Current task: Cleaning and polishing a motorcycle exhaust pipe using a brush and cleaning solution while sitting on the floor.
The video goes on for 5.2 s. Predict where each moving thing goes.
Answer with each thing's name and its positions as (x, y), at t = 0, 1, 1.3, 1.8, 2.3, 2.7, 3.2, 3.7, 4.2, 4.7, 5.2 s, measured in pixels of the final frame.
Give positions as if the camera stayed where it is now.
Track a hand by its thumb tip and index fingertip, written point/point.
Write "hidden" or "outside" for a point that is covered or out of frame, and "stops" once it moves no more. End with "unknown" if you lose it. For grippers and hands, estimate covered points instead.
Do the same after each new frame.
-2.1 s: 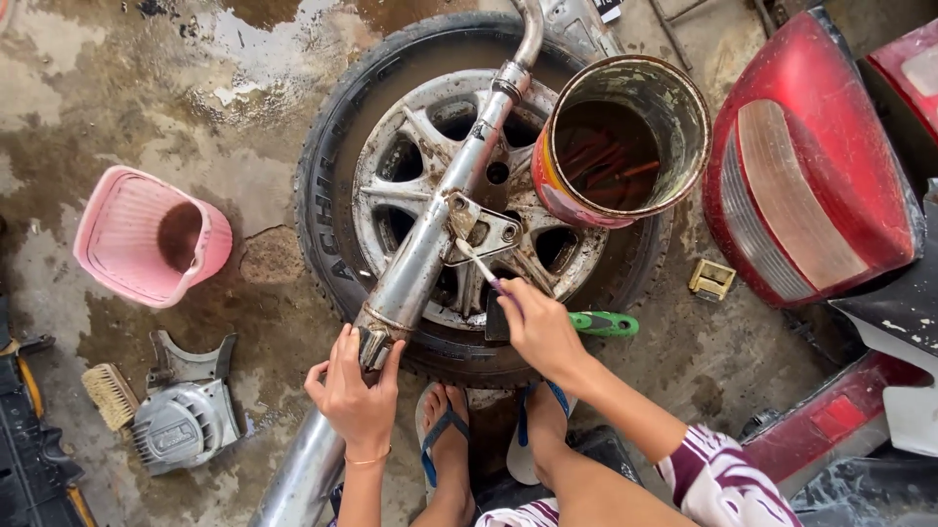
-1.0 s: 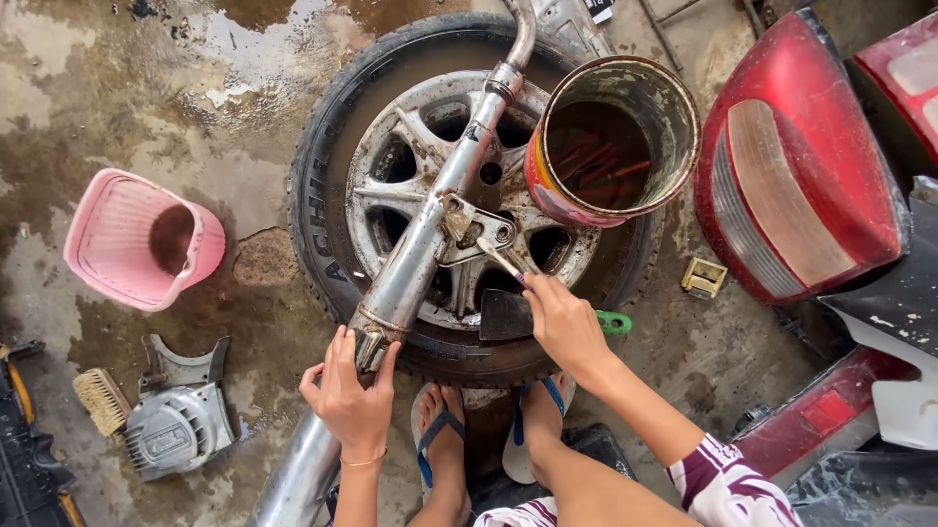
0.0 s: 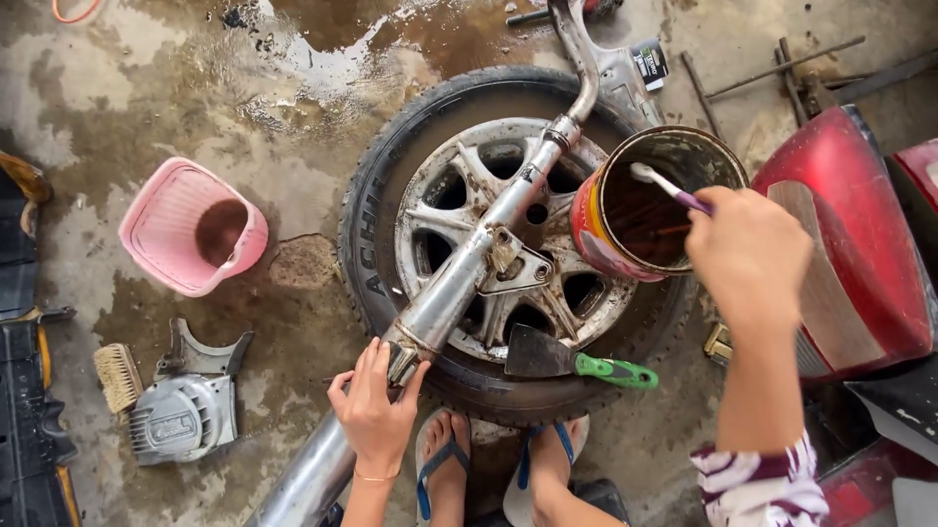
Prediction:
white and purple toothbrush: (679, 193) (545, 294) (548, 292) (536, 300) (536, 303) (550, 291) (538, 301) (549, 285) (534, 302) (542, 292) (531, 288)
right hand: (702, 218)/(706, 203) (568, 311)/(567, 302) (565, 313)/(568, 302) (558, 323)/(556, 307) (553, 326)/(554, 308) (566, 309)/(565, 294) (556, 321)/(554, 305) (566, 301)/(565, 286) (551, 323)/(548, 305) (553, 309)/(549, 293) (548, 307)/(543, 287)

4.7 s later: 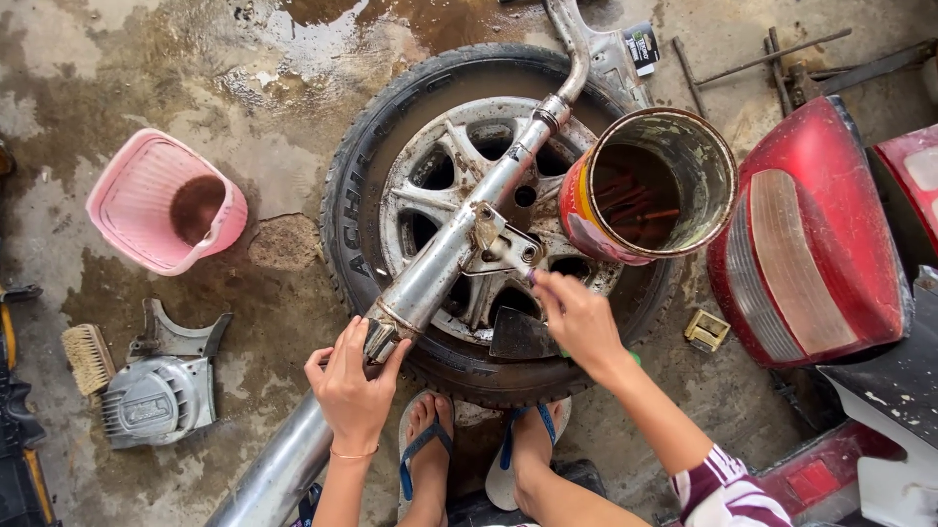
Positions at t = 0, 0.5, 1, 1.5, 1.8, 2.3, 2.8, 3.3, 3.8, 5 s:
white and purple toothbrush: (529, 274) (518, 270) (534, 251) (580, 284) (522, 296) (533, 258) (670, 167) (659, 181) (528, 274) (513, 291)
right hand: (540, 291)/(536, 275) (535, 289)/(530, 269) (550, 268)/(548, 252) (597, 303)/(597, 290) (546, 321)/(538, 298) (550, 284)/(547, 262) (684, 186)/(695, 190) (681, 200)/(686, 181) (553, 289)/(541, 270) (524, 316)/(522, 302)

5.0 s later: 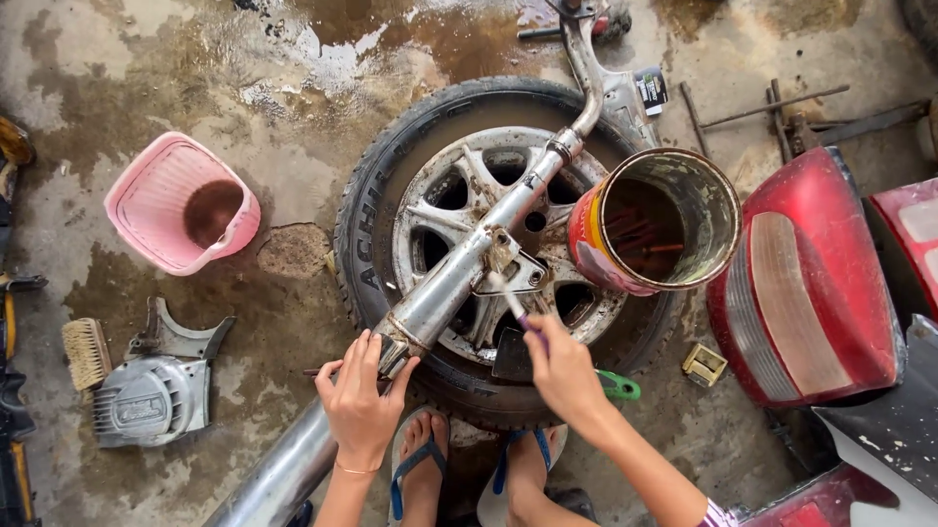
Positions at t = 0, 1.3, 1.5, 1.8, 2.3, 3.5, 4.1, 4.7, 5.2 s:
white and purple toothbrush: (520, 315) (573, 307) (648, 285) (653, 204) (553, 285) (548, 270) (572, 300) stops
right hand: (529, 339)/(528, 326) (590, 333)/(589, 316) (664, 325)/(665, 293) (666, 219)/(665, 215) (581, 312)/(574, 289) (566, 290)/(564, 275) (582, 322)/(584, 315) stops

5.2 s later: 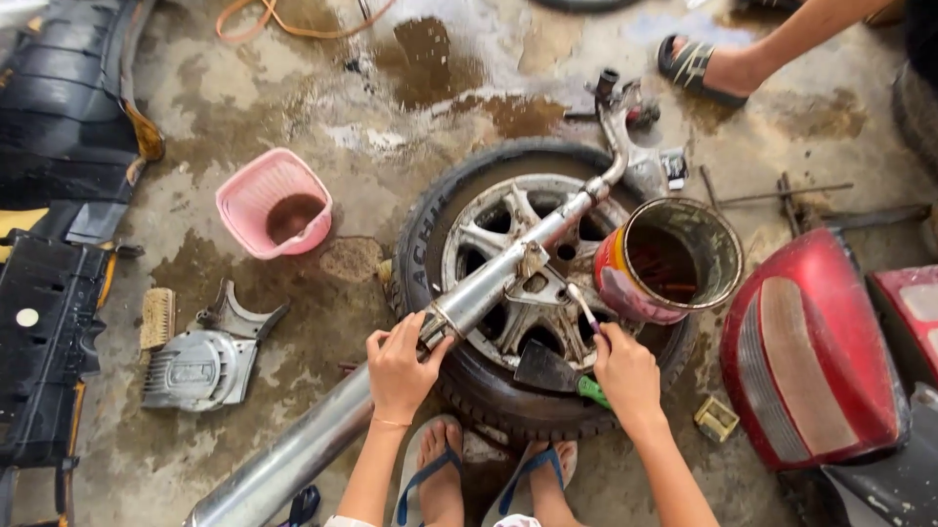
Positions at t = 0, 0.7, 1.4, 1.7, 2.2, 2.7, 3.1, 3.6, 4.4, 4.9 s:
white and purple toothbrush: (591, 318) (574, 290) (572, 296) (559, 304) (557, 302) (555, 303) (562, 303) (628, 280) (600, 276) (573, 294)
right hand: (599, 340)/(603, 333) (583, 305)/(584, 299) (581, 316)/(582, 311) (566, 321)/(568, 318) (565, 322)/(568, 315) (564, 325)/(567, 317) (567, 315)/(569, 309) (643, 315)/(646, 286) (619, 305)/(615, 281) (585, 310)/(585, 299)

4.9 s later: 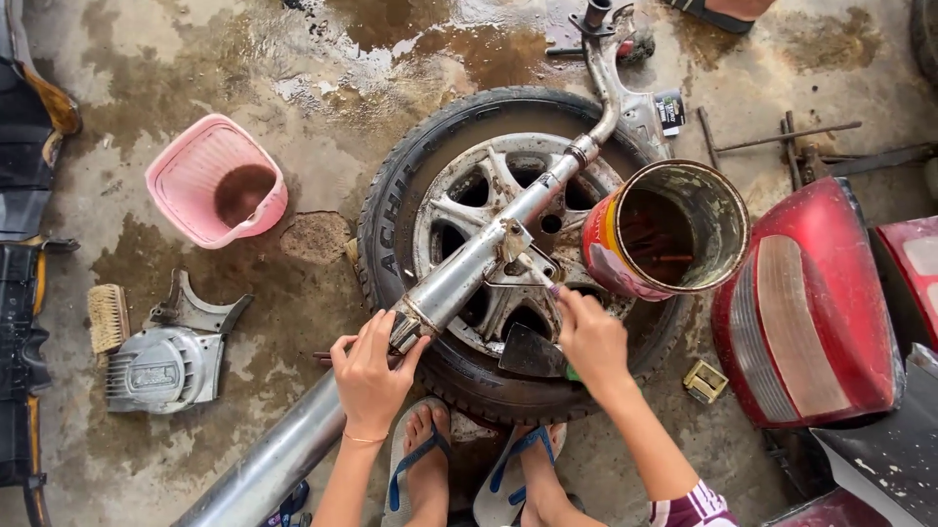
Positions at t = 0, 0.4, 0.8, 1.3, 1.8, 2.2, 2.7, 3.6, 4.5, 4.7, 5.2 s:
white and purple toothbrush: (551, 287) (536, 297) (544, 288) (543, 280) (536, 278) (551, 269) (641, 284) (549, 270) (541, 262) (565, 302) (536, 272)
right hand: (564, 304)/(563, 292) (557, 316)/(555, 301) (556, 305)/(558, 296) (550, 298)/(550, 289) (551, 298)/(547, 287) (563, 287)/(560, 277) (658, 317)/(663, 295) (561, 290)/(554, 273) (548, 278)/(547, 272) (568, 320)/(569, 310) (539, 289)/(536, 279)

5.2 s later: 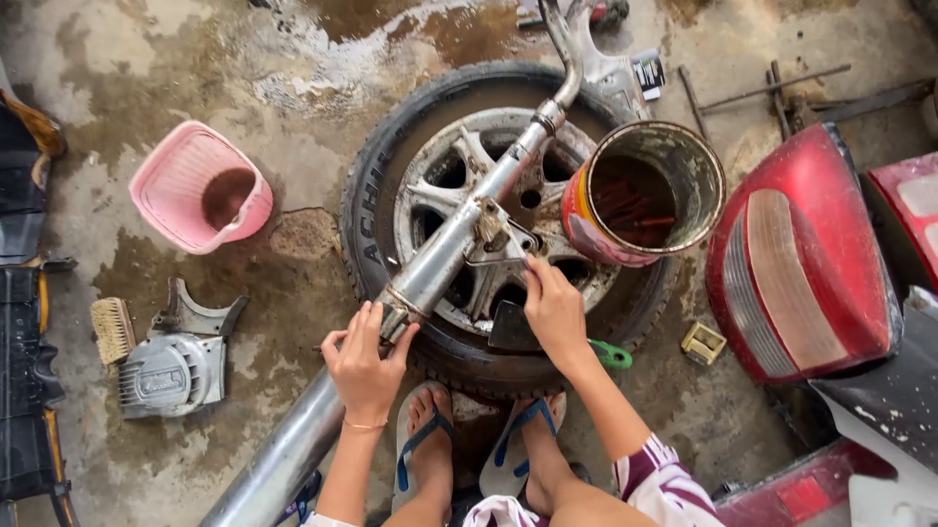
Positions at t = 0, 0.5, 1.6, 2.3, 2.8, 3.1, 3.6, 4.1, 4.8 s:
white and purple toothbrush: (523, 253) (502, 292) (540, 278) (540, 277) (531, 280) (551, 278) (556, 290) (531, 290) (535, 289)
right hand: (527, 270)/(525, 261) (516, 312)/(507, 297) (542, 297)/(541, 289) (542, 298)/(542, 288) (535, 300)/(534, 292) (557, 296)/(554, 285) (564, 307)/(560, 294) (539, 311)/(536, 298) (539, 310)/(538, 298)

